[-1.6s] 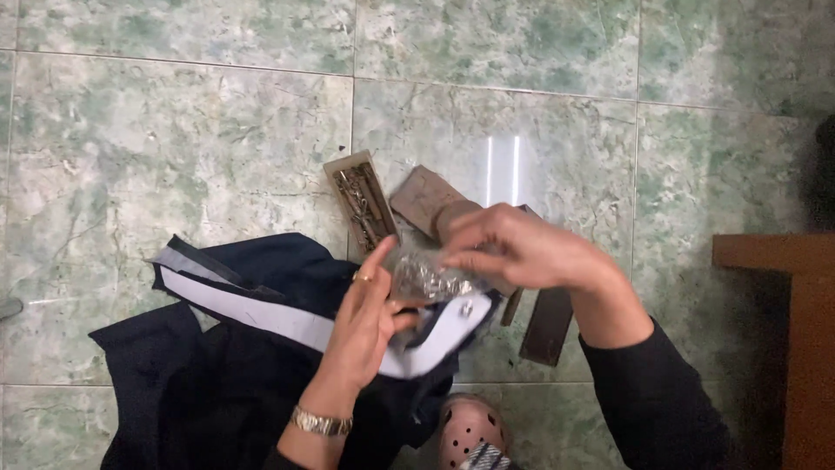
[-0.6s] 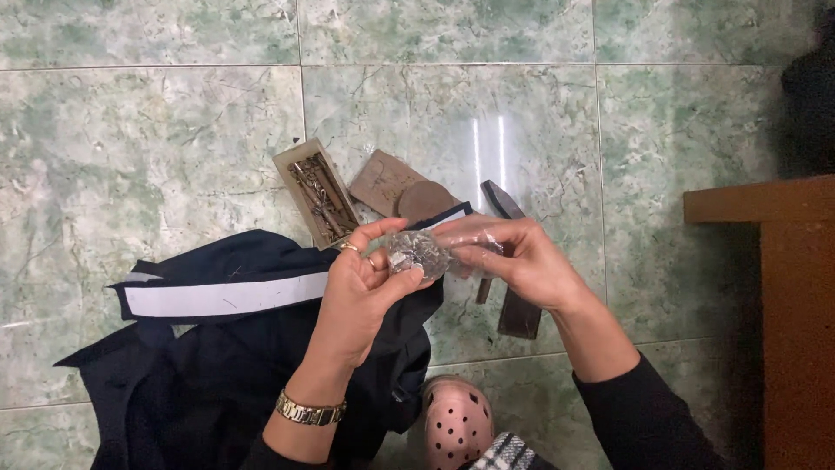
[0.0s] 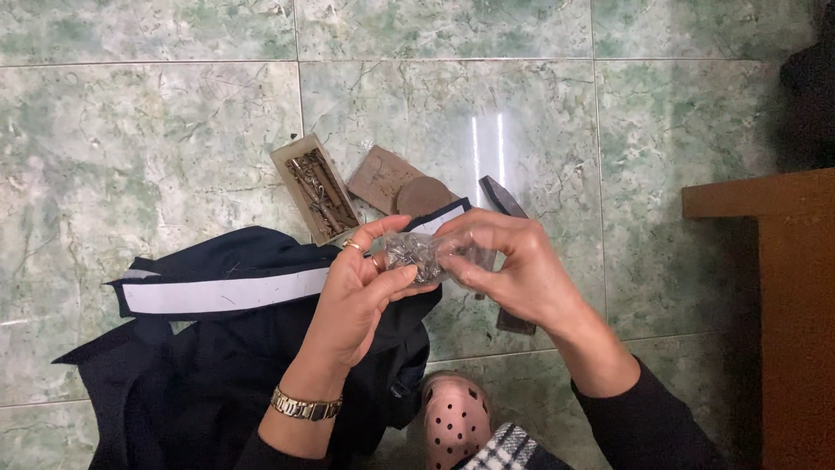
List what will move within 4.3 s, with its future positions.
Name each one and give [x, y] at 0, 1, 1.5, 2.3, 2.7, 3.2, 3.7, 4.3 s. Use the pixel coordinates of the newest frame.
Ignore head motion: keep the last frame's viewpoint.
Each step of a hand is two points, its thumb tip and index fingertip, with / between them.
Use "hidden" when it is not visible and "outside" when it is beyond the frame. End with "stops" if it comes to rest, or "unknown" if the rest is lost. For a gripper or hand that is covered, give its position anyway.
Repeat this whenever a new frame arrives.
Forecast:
left hand: [417, 267]/[410, 215] [412, 266]/[407, 216] [410, 269]/[409, 217] [401, 261]/[400, 215] [397, 258]/[397, 211] [394, 258]/[390, 213] [395, 264]/[396, 217] [392, 269]/[397, 220]
right hand: [442, 268]/[439, 258] [454, 274]/[440, 261] [454, 269]/[451, 267] [470, 245]/[468, 249] [497, 226]/[492, 229] [480, 250]/[473, 242] [453, 265]/[456, 261] [450, 265]/[456, 262]

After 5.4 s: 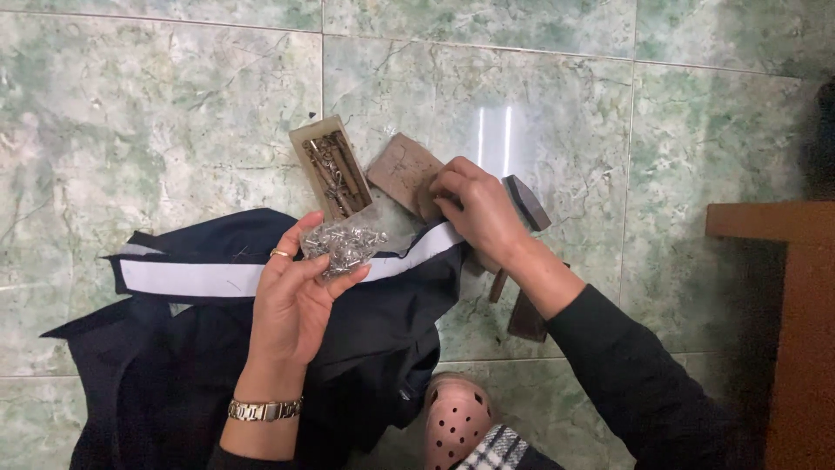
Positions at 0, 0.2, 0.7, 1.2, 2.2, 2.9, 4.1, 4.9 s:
clear plastic bag of metal fasteners: [342, 244] [344, 245] [374, 252] [317, 198] [259, 172] [321, 165] [356, 215] [356, 215]
navy trousers with white waistband lining: [241, 346] [241, 346] [241, 346] [241, 346] [241, 346] [241, 346] [241, 346] [264, 377]
left hand: [324, 259]/[321, 215] [325, 260]/[321, 216] [371, 263]/[360, 233] [297, 180]/[302, 155] [216, 158]/[226, 137] [277, 142]/[309, 133] [458, 305]/[429, 234] [286, 407]/[299, 392]
right hand: [440, 205]/[437, 196] [441, 205]/[436, 193] [380, 237]/[377, 217] [315, 183]/[295, 169] [344, 201]/[341, 195] [427, 175]/[427, 167] [544, 237]/[537, 247] [525, 272]/[517, 280]

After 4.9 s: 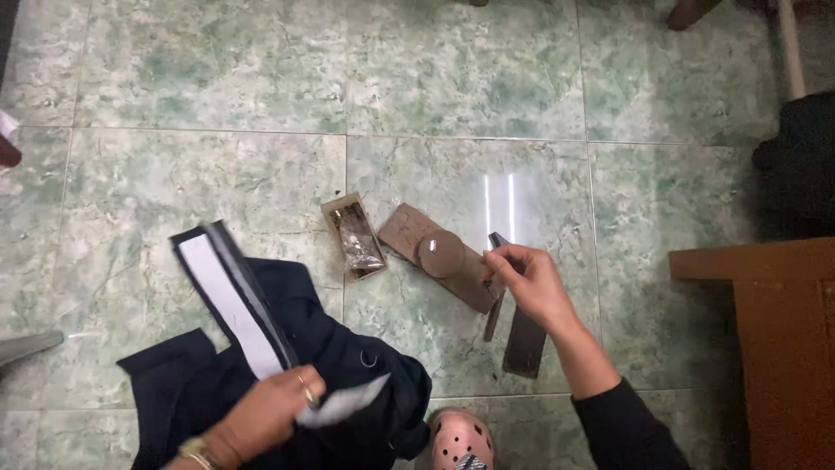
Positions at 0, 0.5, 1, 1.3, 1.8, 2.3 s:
navy trousers with white waistband lining: [280, 372] [174, 304] outside outside hidden hidden
right hand: [488, 257]/[484, 268] [352, 219]/[358, 219] [245, 94]/[261, 133] outside unknown

